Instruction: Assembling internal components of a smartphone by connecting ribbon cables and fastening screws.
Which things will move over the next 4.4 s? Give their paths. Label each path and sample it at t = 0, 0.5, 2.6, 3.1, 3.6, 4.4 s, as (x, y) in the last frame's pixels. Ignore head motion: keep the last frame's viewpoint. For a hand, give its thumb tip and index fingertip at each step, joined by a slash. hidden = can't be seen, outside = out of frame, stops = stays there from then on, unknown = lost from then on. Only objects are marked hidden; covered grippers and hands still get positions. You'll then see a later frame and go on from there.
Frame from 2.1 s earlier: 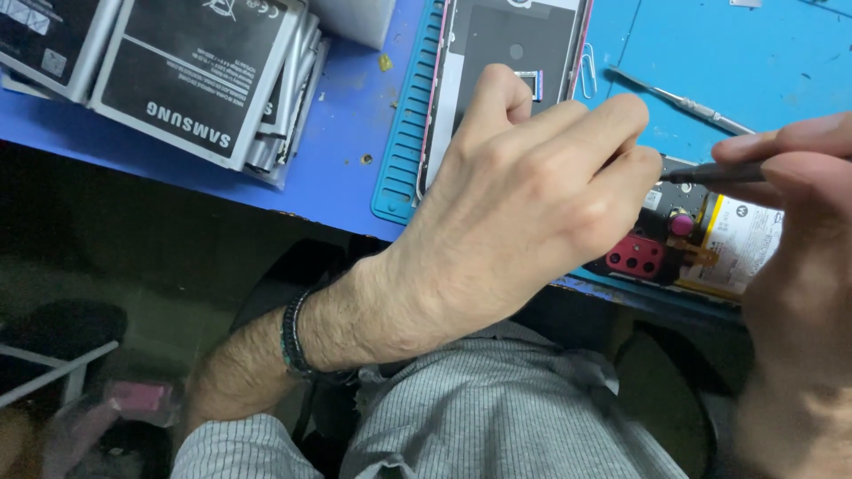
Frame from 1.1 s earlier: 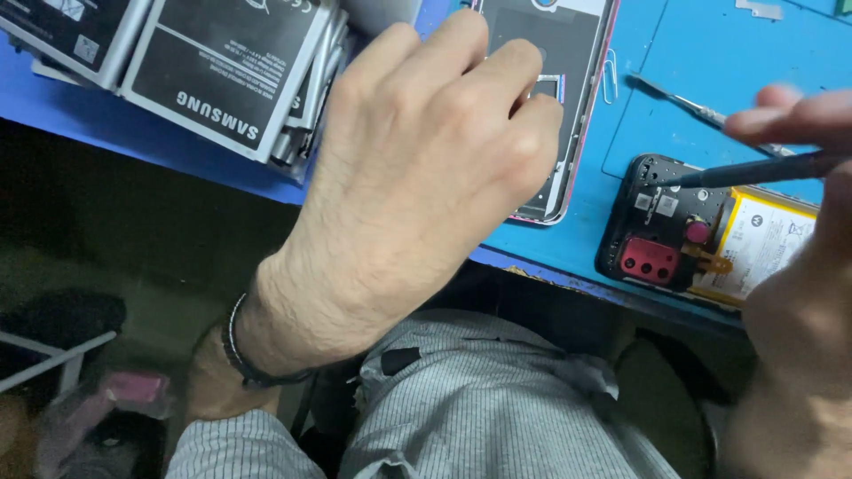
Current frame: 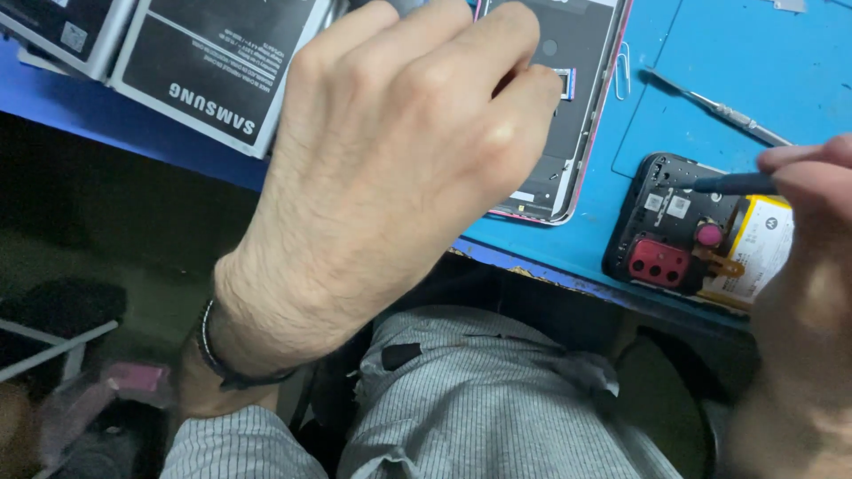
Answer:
black precision screwdriver: (764, 184) (774, 171) hidden (786, 248) (774, 253) (759, 259)
left hand: (451, 57)/(472, 143) (474, 89)/(489, 178) (675, 158)/(641, 233) (644, 190)/(611, 249) (629, 176)/(597, 247) (465, 122)/(462, 187)
right hand: (796, 185)/(778, 174) (831, 170)/(782, 153) unknown

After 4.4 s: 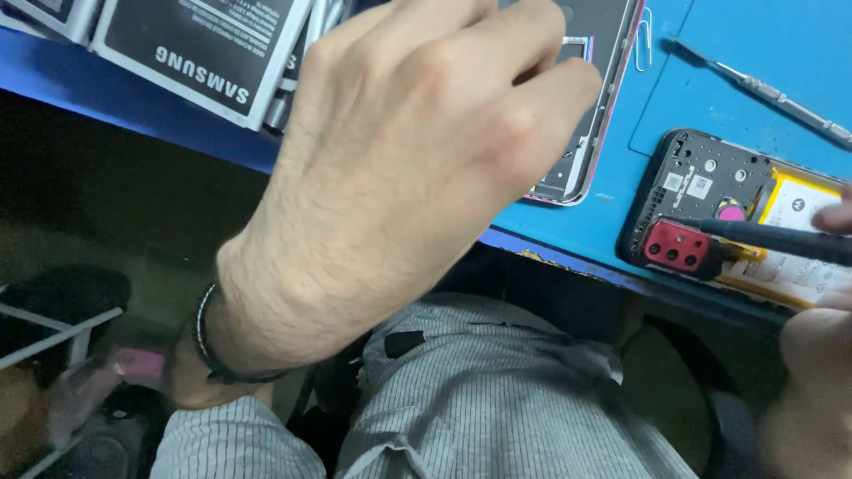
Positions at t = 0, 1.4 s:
black precision screwdriver: (785, 239) (789, 219)
left hand: (479, 87)/(476, 157) (505, 47)/(529, 132)

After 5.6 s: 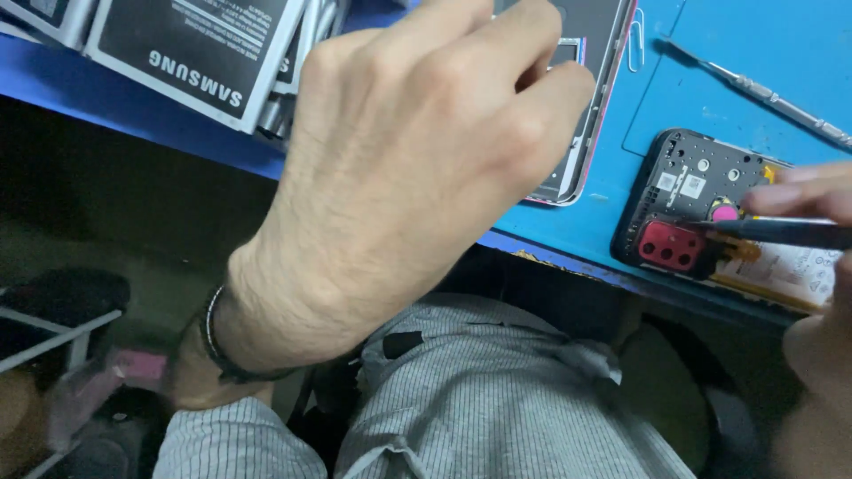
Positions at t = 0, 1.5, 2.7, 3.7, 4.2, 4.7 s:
black precision screwdriver: (792, 233) (801, 237) (831, 229) (822, 215) (845, 257) outside
left hand: (477, 74)/(479, 149) (517, 44)/(526, 137) (615, 26)/(638, 122) (664, 108)/(641, 194) (756, 211)/(726, 217) (728, 196)/(733, 255)
right hand: (820, 247)/(789, 219) (761, 284)/(798, 255) (792, 222)/(821, 204) outside/(837, 207) unknown

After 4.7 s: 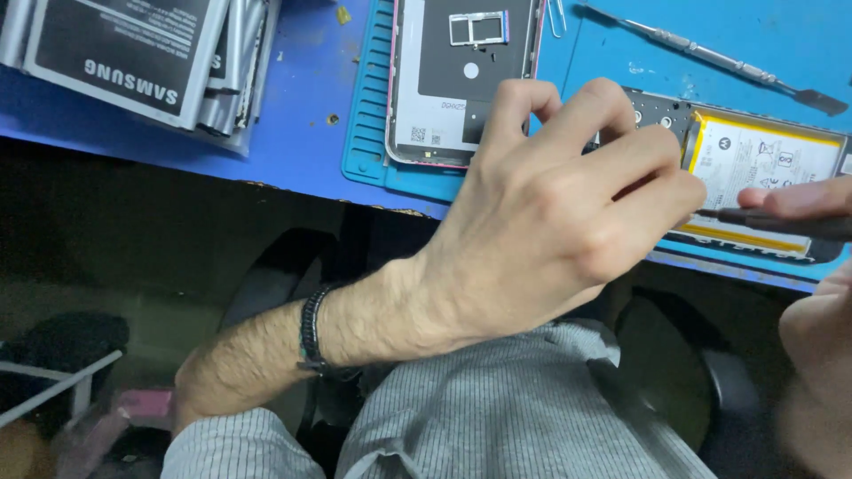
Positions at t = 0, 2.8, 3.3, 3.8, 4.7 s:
black precision screwdriver: (805, 225) hidden (779, 231) (780, 221) (782, 220)
left hand: (640, 142)/(652, 196) (449, 7)/(470, 83) outside outside/(499, 13) (481, 27)/(496, 93)

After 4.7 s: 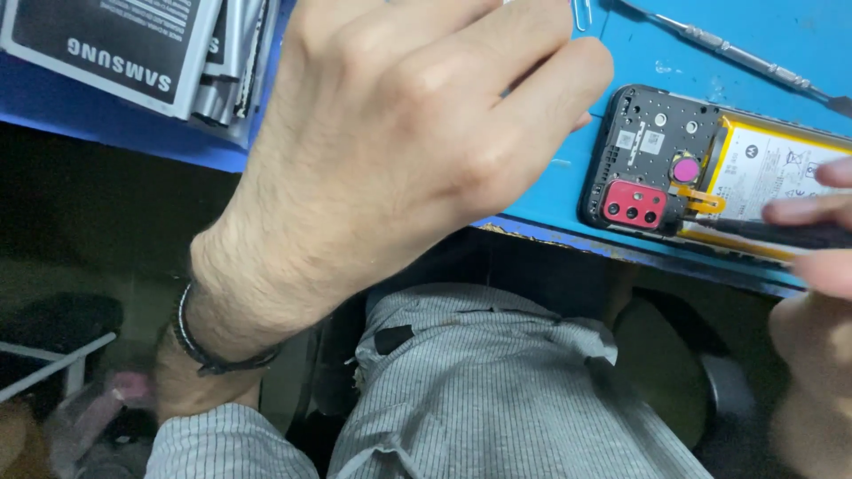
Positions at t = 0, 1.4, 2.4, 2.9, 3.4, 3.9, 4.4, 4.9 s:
black precision screwdriver: (793, 236) (780, 182) (735, 223) (731, 222) (710, 229) (730, 241) (745, 245) (731, 216)
left hand: (498, 29)/(511, 101) (614, 148)/(607, 174) (534, 175)/(553, 255) (513, 164)/(547, 239) (473, 12)/(482, 9) (456, 65)/(459, 95) (467, 58)/(499, 146) outside
right hand: (748, 256)/(797, 246) (832, 181)/(781, 176) (719, 234)/(684, 252) (691, 245)/(697, 194) (783, 231)/(738, 203) (770, 281)/(778, 207) (730, 262)/(749, 213) (787, 222)/(702, 196)

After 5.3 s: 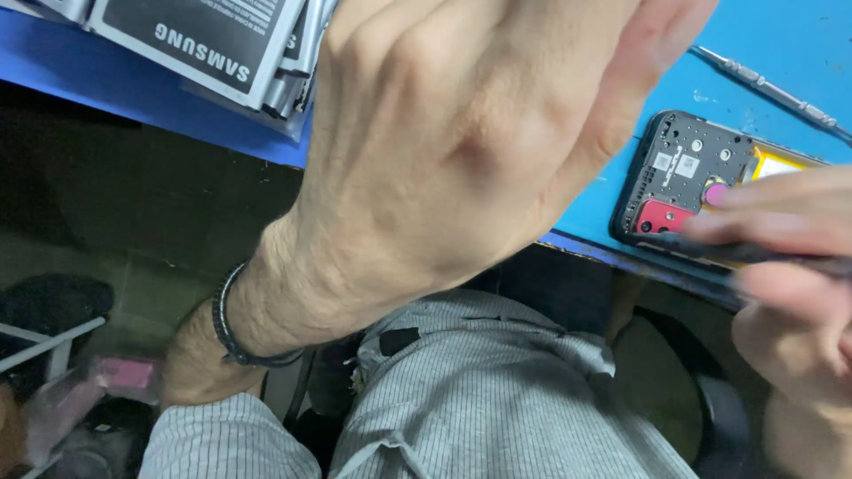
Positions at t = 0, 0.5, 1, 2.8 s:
black precision screwdriver: (752, 254) (758, 240) (761, 256) outside
left hand: outside/(604, 18) (558, 2)/(596, 50) (570, 30)/(599, 95) (758, 41)/(791, 110)
right hand: (765, 258)/(762, 225) (786, 241)/(746, 223) (736, 236)/(757, 230) outside/(851, 101)

